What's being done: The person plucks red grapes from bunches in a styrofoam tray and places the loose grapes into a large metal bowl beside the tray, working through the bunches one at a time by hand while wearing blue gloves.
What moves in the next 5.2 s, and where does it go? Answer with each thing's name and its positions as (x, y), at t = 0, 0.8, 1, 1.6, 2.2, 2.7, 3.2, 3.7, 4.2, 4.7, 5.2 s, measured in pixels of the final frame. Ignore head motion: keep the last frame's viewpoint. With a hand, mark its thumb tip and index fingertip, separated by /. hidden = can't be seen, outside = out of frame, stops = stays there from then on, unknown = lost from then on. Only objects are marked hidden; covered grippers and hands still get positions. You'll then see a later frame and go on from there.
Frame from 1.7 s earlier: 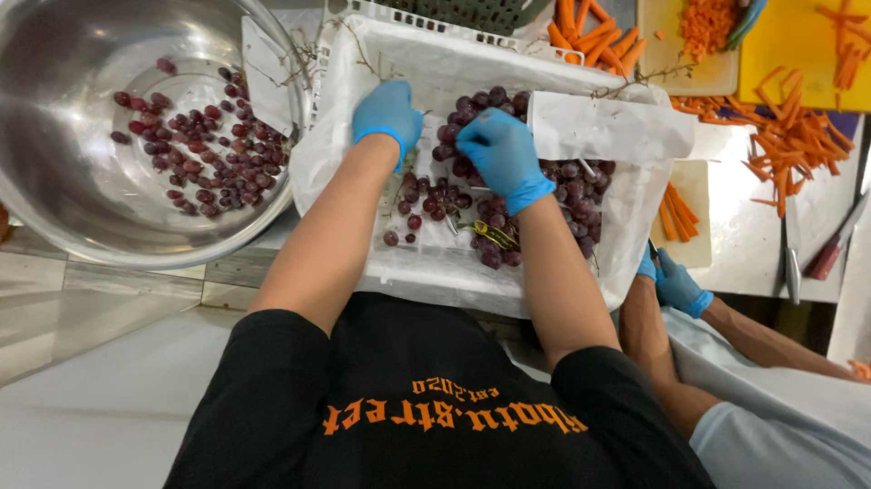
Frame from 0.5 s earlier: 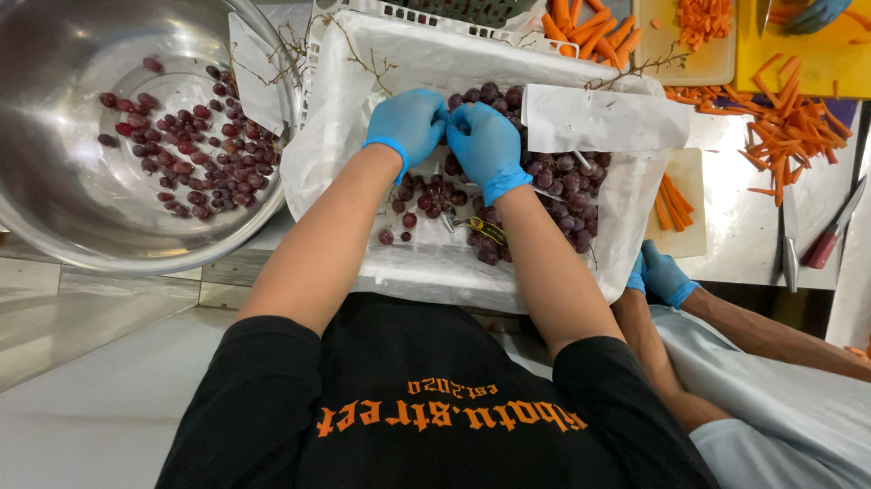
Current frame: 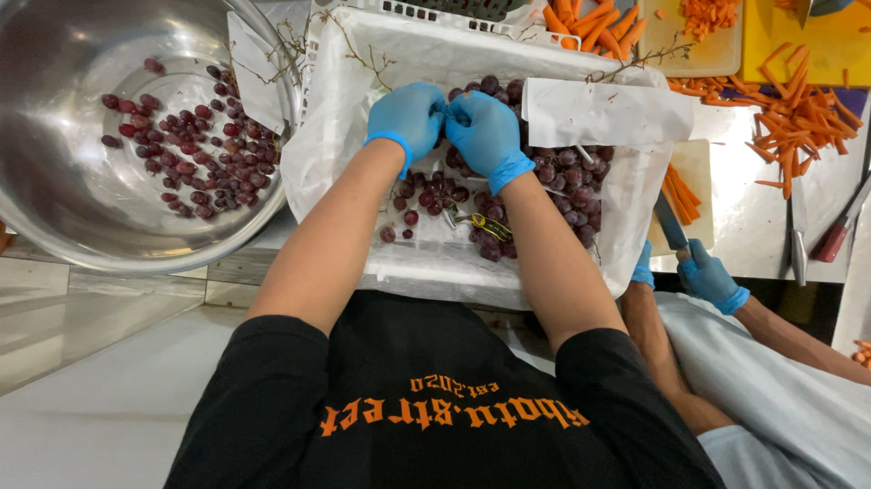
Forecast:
handful of loose red grapes: hidden (404, 90) (405, 98) hidden hidden hidden hidden hidden (389, 74) (417, 76) (396, 64)
left hand: (438, 114)/(441, 111) (417, 54)/(422, 54) (424, 64)/(432, 65) (413, 147)/(412, 135) (427, 126)/(420, 123) (434, 142)/(424, 140) (431, 118)/(429, 120) (417, 85)/(412, 89) (386, 31)/(407, 40) (423, 38)/(440, 57) (379, 16)/(405, 34)
right hand: (451, 120)/(454, 116) (461, 130)/(459, 119) (454, 134)/(453, 119) (438, 139)/(437, 134) (431, 124)/(431, 113) (435, 133)/(436, 136) (437, 134)/(444, 129) (440, 137)/(442, 138) (424, 138)/(423, 126) (448, 108)/(451, 93) (417, 179)/(414, 175)

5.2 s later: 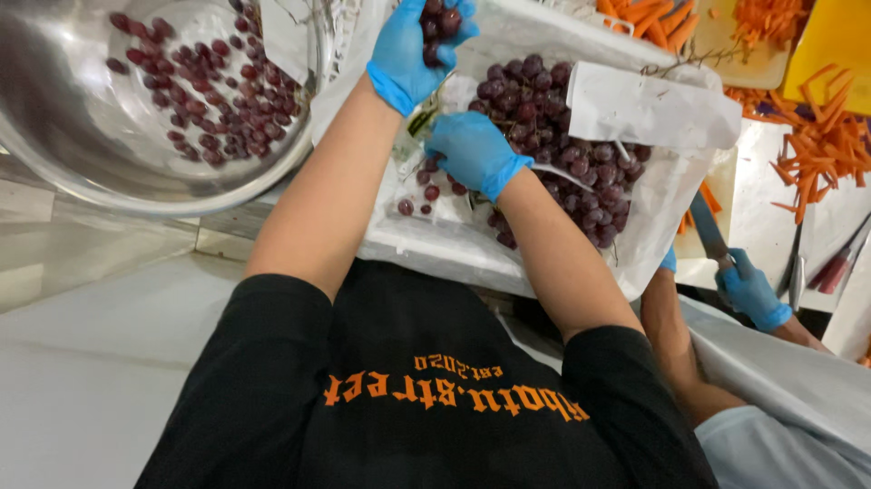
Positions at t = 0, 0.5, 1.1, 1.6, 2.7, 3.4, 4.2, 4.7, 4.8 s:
left hand: outside outside (463, 81)/(465, 65) (459, 91)/(473, 75) (463, 50)/(474, 72) outside (467, 109)/(463, 108) (480, 102)/(477, 91) (487, 100)/(474, 98)
right hand: (439, 152)/(436, 149) (440, 126)/(441, 122) (476, 90)/(479, 72) (472, 89)/(472, 85) (473, 82)/(477, 72) (515, 59)/(515, 58) (483, 97)/(485, 105) stops

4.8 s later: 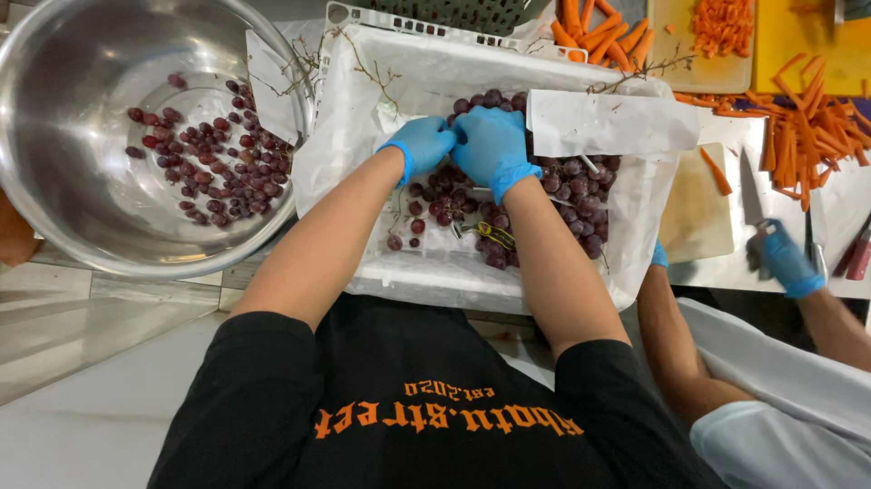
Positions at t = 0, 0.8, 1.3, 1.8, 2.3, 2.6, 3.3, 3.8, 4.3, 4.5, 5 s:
bunch of red grapes: (482, 125) (485, 125) (478, 129) (479, 134) (461, 146) (461, 146) (463, 154) (462, 154) (463, 156) (463, 150) (450, 158)
left hand: (458, 140)/(448, 139) (451, 142)/(447, 144) (430, 122)/(433, 117) (456, 129)/(465, 111) (427, 128)/(451, 88) (445, 133)/(447, 116) (444, 148)/(448, 135) (447, 142)/(445, 138) (440, 136)/(438, 133) (437, 139)/(434, 137) (442, 144)/(433, 141)
right hand: (456, 143)/(460, 140) (456, 143)/(455, 144) (470, 138)/(475, 139) (494, 110)/(492, 107) (469, 123)/(476, 103) (473, 130)/(482, 112) (458, 136)/(474, 143) (467, 138)/(473, 138) (478, 129)/(476, 135) (485, 118)/(492, 118) (449, 142)/(450, 136)

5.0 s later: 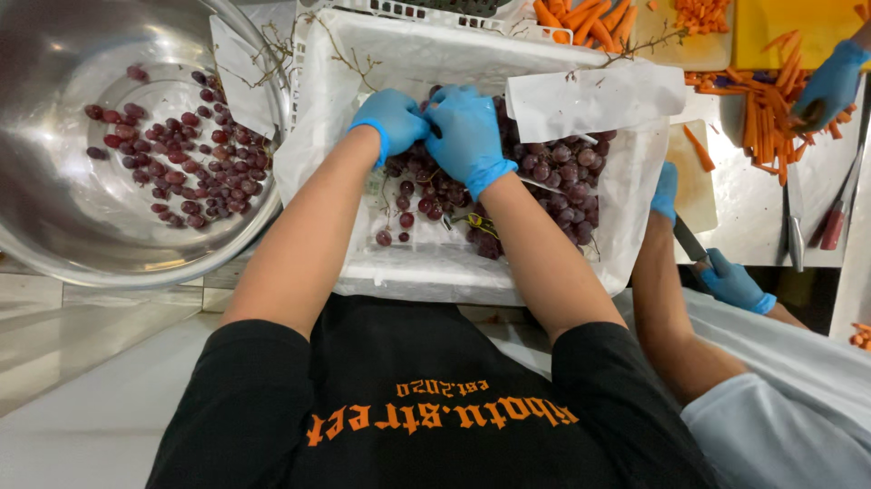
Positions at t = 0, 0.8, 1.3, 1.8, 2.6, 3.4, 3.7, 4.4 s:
bunch of red grapes: (433, 147) (424, 149) (420, 152) (420, 150) (414, 149) (420, 147) (441, 155) (442, 156)
left hand: (424, 132)/(415, 129) (420, 135)/(409, 130) (421, 141)/(410, 135) (420, 146)/(406, 138) (400, 124)/(396, 125) (412, 89)/(409, 105) (457, 136)/(461, 116) (450, 126)/(457, 122)
right hand: (431, 130)/(432, 124) (416, 130)/(419, 132) (421, 140)/(419, 136) (417, 138)/(425, 142) (422, 109)/(423, 94) (446, 113)/(455, 108) (464, 134)/(473, 130) (457, 129)/(465, 128)

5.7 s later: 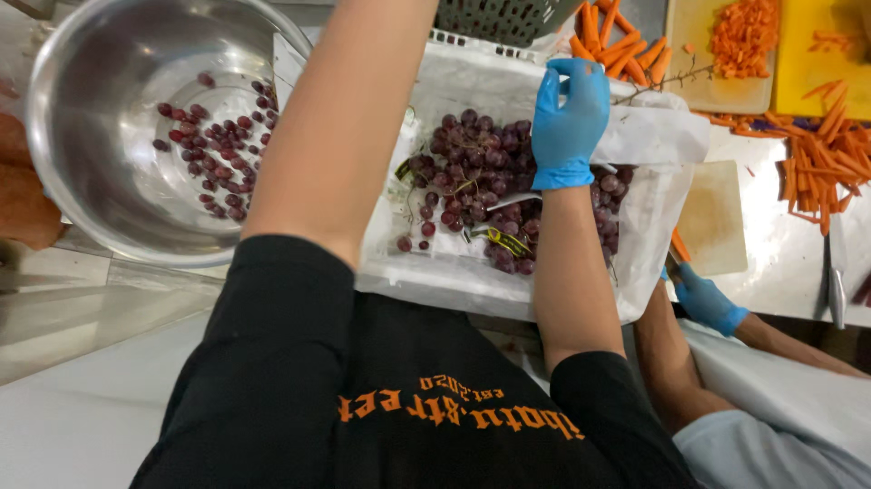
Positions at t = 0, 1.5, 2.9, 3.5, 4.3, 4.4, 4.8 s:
bunch of red grapes: (468, 160) (479, 171) (470, 168) (465, 173) stops
left hand: outside (481, 138)/(482, 139) (473, 130)/(475, 130) (466, 128)/(473, 112) (473, 143)/(471, 137) stops
right hand: (549, 74)/(553, 72) (490, 144)/(496, 145) (489, 108)/(485, 124) (475, 155)/(483, 140) (469, 158)/(479, 148) (466, 154)/(482, 147) (477, 147)/(486, 144)

